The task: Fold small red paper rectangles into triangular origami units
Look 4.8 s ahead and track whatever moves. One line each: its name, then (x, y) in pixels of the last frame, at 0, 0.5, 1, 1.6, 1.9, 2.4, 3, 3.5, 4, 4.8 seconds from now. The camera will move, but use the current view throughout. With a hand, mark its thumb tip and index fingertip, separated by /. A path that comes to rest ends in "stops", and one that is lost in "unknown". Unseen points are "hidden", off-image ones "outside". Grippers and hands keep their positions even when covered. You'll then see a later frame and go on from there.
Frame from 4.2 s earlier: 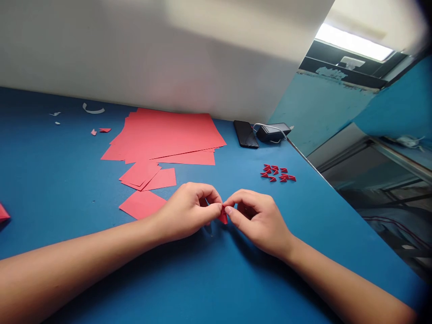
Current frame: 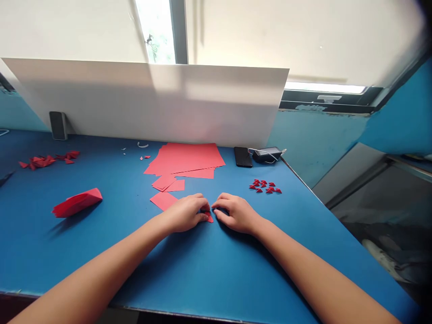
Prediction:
small folded red paper piece: (209, 217) (207, 211) (209, 200) (213, 201) (212, 204) (211, 203) (210, 199) (210, 199) (213, 201) (211, 206)
left hand: (208, 216)/(209, 215) (209, 205)/(209, 202) (207, 192)/(211, 200) (212, 203)/(212, 207) (212, 207)/(211, 209) (211, 203)/(210, 208) (210, 198)/(206, 207) (212, 200)/(207, 207) (212, 207)/(209, 215) (214, 212)/(207, 220)
right hand: (218, 212)/(211, 210) (207, 218)/(208, 215) (211, 201)/(212, 203) (212, 201)/(214, 204) (211, 205)/(213, 208) (210, 203)/(211, 206) (210, 199)/(215, 209) (209, 203)/(212, 210) (210, 203)/(217, 212) (212, 207)/(218, 216)

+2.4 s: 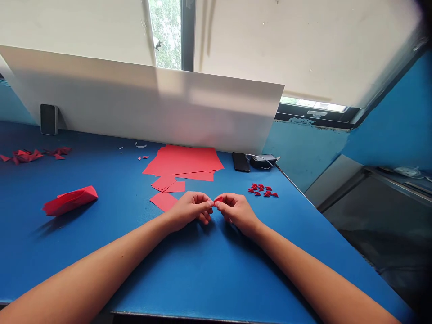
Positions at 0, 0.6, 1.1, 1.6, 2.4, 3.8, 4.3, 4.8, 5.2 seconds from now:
left hand: (216, 203)/(213, 209) (215, 198)/(210, 207) (217, 200)/(211, 207) (216, 207)/(212, 215) (218, 212)/(211, 220) (217, 208)/(212, 216) (217, 204)/(213, 211) (219, 205)/(215, 210) (214, 205)/(214, 212)
right hand: (215, 203)/(214, 207) (215, 199)/(218, 209) (214, 202)/(215, 210) (215, 203)/(221, 212) (216, 206)/(221, 216) (216, 202)/(217, 209) stops

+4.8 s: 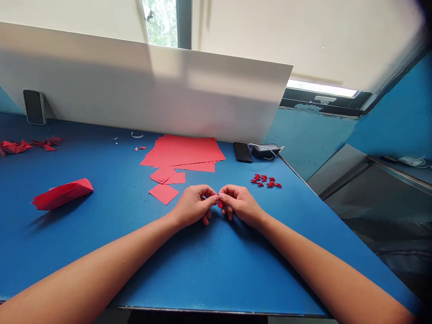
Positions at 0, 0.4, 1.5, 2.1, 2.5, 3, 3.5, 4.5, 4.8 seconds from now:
small folded red paper piece: (219, 202) (217, 201) (217, 204) (217, 204) (216, 208) (217, 209) (216, 211) (217, 214) (216, 216)
left hand: (222, 197)/(218, 202) (217, 197)/(217, 204) (217, 200)/(219, 207) (216, 201)/(218, 204) (218, 201)/(216, 209) (220, 204)/(213, 211) (220, 206)/(213, 211) (218, 210)/(215, 213) (215, 214)/(213, 214)
right hand: (218, 195)/(220, 201) (218, 196)/(219, 202) (218, 200)/(219, 204) (219, 198)/(220, 204) (218, 202)/(217, 208) (217, 204)/(217, 209) (216, 207)/(217, 211) (217, 209)/(219, 212) (217, 212)/(219, 217)

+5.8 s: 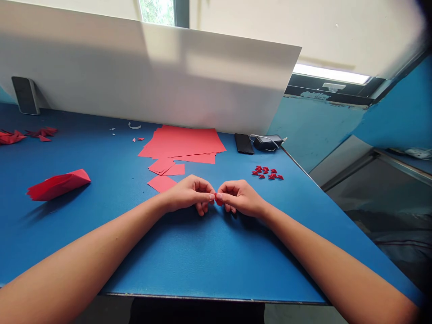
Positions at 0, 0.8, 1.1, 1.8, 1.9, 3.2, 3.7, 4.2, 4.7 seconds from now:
small folded red paper piece: (218, 199) (218, 199) (218, 199) (218, 198) (218, 197) (216, 181) (217, 181) (217, 184) (215, 185)
left hand: (219, 198)/(215, 203) (217, 197)/(216, 200) (219, 198)/(213, 203) (220, 196)/(215, 201) (220, 196)/(215, 200) (217, 181)/(217, 184) (217, 184)/(216, 186) (215, 183)/(217, 187) (217, 185)/(216, 178)
right hand: (217, 198)/(219, 202) (217, 196)/(220, 202) (217, 199)/(220, 203) (217, 197)/(219, 201) (217, 196)/(219, 201) (218, 184)/(215, 184) (216, 184)/(216, 188) (217, 185)/(217, 188) (218, 189)/(217, 192)

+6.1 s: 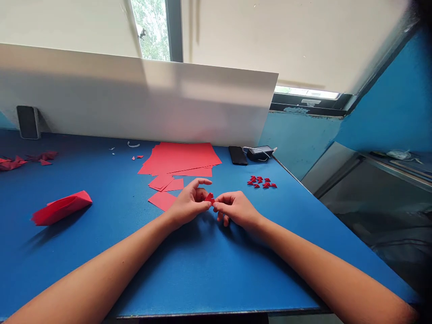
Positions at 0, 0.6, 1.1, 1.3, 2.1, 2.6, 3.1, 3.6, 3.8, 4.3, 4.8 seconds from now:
left hand: (215, 203)/(212, 185) (214, 205)/(213, 186) (214, 206)/(212, 187) (214, 207)/(213, 188) (213, 210)/(215, 191) (214, 202)/(213, 185) (215, 196)/(210, 183) (212, 194)/(208, 187) (210, 190)/(207, 186) (214, 192)/(210, 188) (218, 197)/(215, 195)
right hand: (213, 205)/(213, 211) (213, 205)/(215, 212) (214, 208)/(215, 214) (215, 209)/(216, 213) (216, 212)/(218, 218) (220, 202)/(219, 206) (216, 199)/(217, 199) (217, 203)/(211, 193) (217, 203)/(209, 193) (217, 196)/(215, 197) (217, 196)/(219, 201)

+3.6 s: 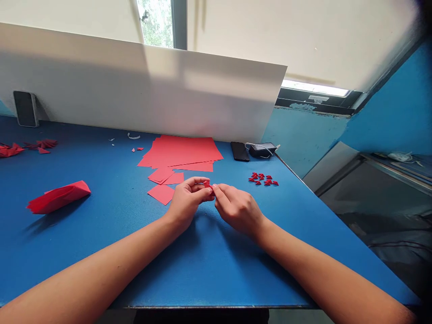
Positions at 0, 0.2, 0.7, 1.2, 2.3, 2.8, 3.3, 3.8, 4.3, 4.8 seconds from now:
small folded red paper piece: (209, 186) (210, 187) (214, 190) (218, 193) (213, 193) (217, 195) (217, 193) (213, 189) (215, 191) (220, 193)
left hand: (214, 189)/(210, 182) (212, 184)/(209, 180) (215, 187)/(212, 183) (220, 192)/(216, 190) (223, 197)/(221, 196) (221, 193)/(220, 197) (220, 191)/(219, 196) (219, 193)/(217, 194) (219, 192)/(216, 198) (222, 197)/(220, 200)
right hand: (219, 198)/(213, 188) (219, 198)/(210, 188) (219, 191)/(216, 192) (219, 191)/(220, 196) (220, 189)/(217, 194) (219, 191)/(218, 196) (219, 189)/(216, 193) (217, 190)/(214, 194) (218, 191)/(215, 196) (221, 193)/(221, 199)

